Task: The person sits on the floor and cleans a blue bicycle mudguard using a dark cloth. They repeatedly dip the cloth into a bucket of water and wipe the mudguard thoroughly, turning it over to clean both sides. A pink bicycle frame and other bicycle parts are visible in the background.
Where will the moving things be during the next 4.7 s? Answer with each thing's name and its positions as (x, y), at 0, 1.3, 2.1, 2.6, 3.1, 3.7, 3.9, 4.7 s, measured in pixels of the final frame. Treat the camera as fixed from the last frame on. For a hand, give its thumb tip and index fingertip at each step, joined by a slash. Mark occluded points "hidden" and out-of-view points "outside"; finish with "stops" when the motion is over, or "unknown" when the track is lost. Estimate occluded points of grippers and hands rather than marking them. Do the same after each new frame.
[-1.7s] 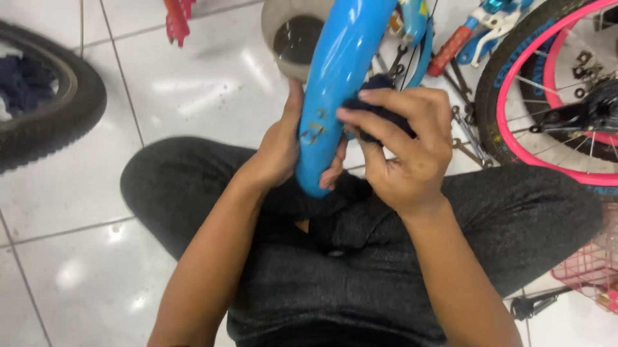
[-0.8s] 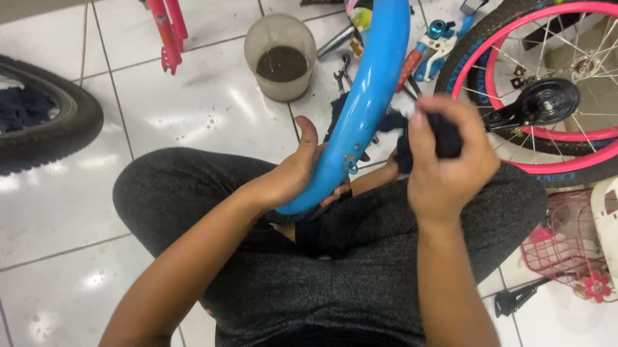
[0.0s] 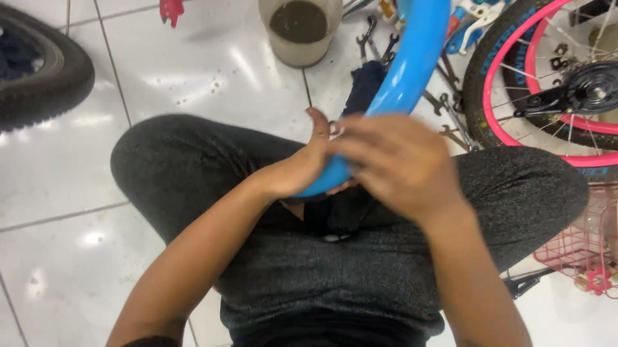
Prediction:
blue bicycle mudguard: (404, 85) (387, 93) (363, 47) (393, 40) (441, 31) (484, 15) outside (260, 40)
dark wet cloth: hidden (431, 117) (372, 133) (414, 131) (447, 116) (503, 112) (450, 151) (393, 98)
left hand: (310, 115)/(366, 159) (324, 87)/(392, 149) (294, 131)/(335, 192) (327, 88)/(363, 89) outside outside outside (127, 3)/outside
right hand: (346, 149)/(331, 143) (425, 104)/(468, 66) (344, 130)/(350, 101) (382, 123)/(384, 93) (433, 102)/(431, 64) (515, 107)/(563, 50) (435, 139)/(503, 105) (358, 111)/(402, 56)

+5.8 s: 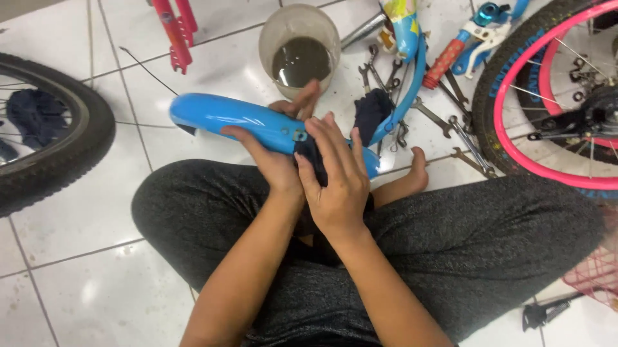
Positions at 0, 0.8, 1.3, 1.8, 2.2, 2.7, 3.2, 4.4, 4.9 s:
blue bicycle mudguard: (263, 125) (250, 129) (259, 132) (256, 134) (243, 127) (242, 132) (230, 136) (244, 130) (256, 131)
dark wet cloth: (313, 157) (292, 153) (323, 151) (333, 159) (323, 173) (328, 136) (314, 147) (299, 150) (312, 153)
left hand: (221, 128)/(284, 107) (189, 142)/(265, 118) (204, 140)/(269, 115) (217, 147)/(290, 119) (220, 148)/(299, 117) (227, 150)/(302, 120) (206, 150)/(287, 106) (218, 141)/(288, 100) (218, 143)/(293, 100)
right hand: (297, 150)/(309, 120) (274, 167)/(283, 128) (317, 146)/(326, 128) (321, 148)/(329, 137) (306, 171)/(310, 162) (317, 156)/(330, 112) (326, 152)/(315, 115) (292, 152)/(287, 137) (303, 173)/(304, 147)

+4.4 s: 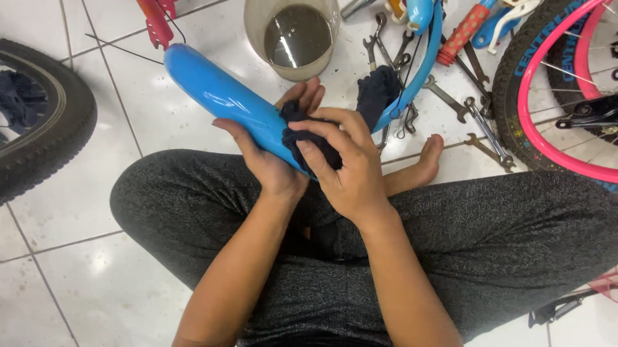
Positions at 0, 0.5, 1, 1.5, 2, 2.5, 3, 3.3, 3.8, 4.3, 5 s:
blue bicycle mudguard: (246, 114) (260, 115) (275, 122) (279, 122) (271, 126) (263, 122) (242, 122) (230, 139) (239, 160) (235, 131) (256, 151)
dark wet cloth: (309, 138) (323, 140) (343, 155) (370, 145) (342, 148) (341, 149) (340, 158) (307, 161) (213, 135) (242, 154) (299, 202)
left hand: (217, 127)/(296, 77) (217, 129)/(301, 78) (216, 132)/(283, 95) (217, 130)/(285, 89) (207, 135)/(276, 102) (206, 135)/(287, 105) (212, 146)/(285, 79) (211, 163)/(255, 113) (226, 185)/(265, 146) (255, 167)/(303, 128) (218, 154)/(280, 145)
right hand: (300, 140)/(295, 122) (313, 162)/(314, 133) (347, 178)/(340, 152) (374, 148)/(371, 127) (313, 175)/(315, 156) (329, 156)/(342, 129) (327, 170)/(361, 133) (302, 178)/(303, 142) (217, 158)/(198, 119) (276, 192)/(229, 170) (305, 236)/(290, 213)

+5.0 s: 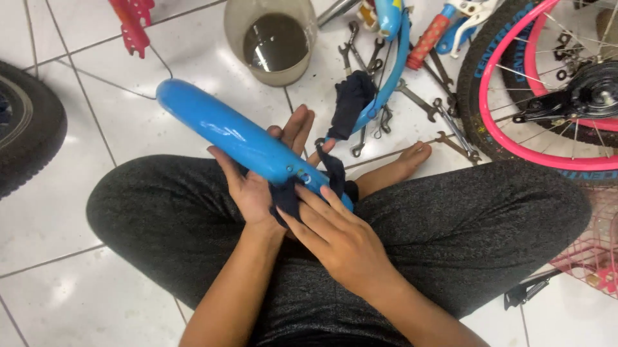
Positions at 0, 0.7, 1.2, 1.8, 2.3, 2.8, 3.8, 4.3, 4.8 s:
blue bicycle mudguard: (251, 145) (246, 122) (243, 112) (268, 117) (268, 131) (268, 140) (238, 111) (238, 96) (242, 98)
dark wet cloth: (295, 198) (322, 144) (321, 141) (365, 145) (323, 161) (355, 149) (272, 16) (292, 24) (292, 24)
dark navy cloth: (351, 101) (351, 101) (351, 101) (351, 101) (351, 101) (351, 101) (351, 101) (341, 83) (319, 108)
left hand: (212, 148)/(276, 137) (191, 122)/(257, 99) (191, 116)/(253, 98) (203, 118)/(262, 90) (206, 129)/(252, 99) (209, 139)/(257, 114) (203, 122)/(272, 94) (207, 101)/(273, 82) (207, 114)/(274, 94)
right hand: (301, 231)/(285, 208) (319, 175)/(312, 142) (324, 178)/(311, 149) (352, 169)/(347, 145) (313, 176)/(322, 161) (339, 163)/(340, 148) (263, 33)/(261, 20) (336, 97)/(337, 67) (342, 115)/(346, 88)

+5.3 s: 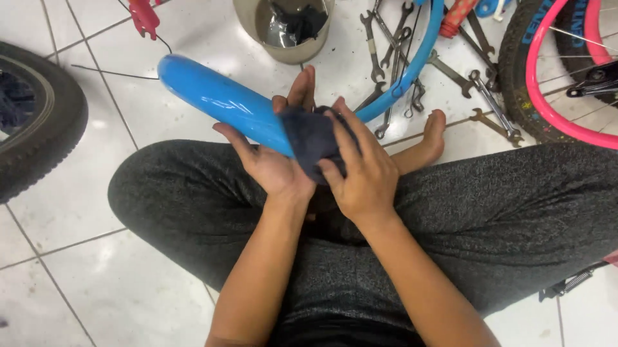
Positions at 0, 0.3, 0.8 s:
dark navy cloth: (317, 141) (305, 153) (313, 141)
left hand: (207, 127)/(271, 106) (205, 132)/(274, 130) (197, 123)/(263, 116)
right hand: (316, 160)/(328, 112) (301, 164)/(316, 126) (302, 165)/(317, 134)

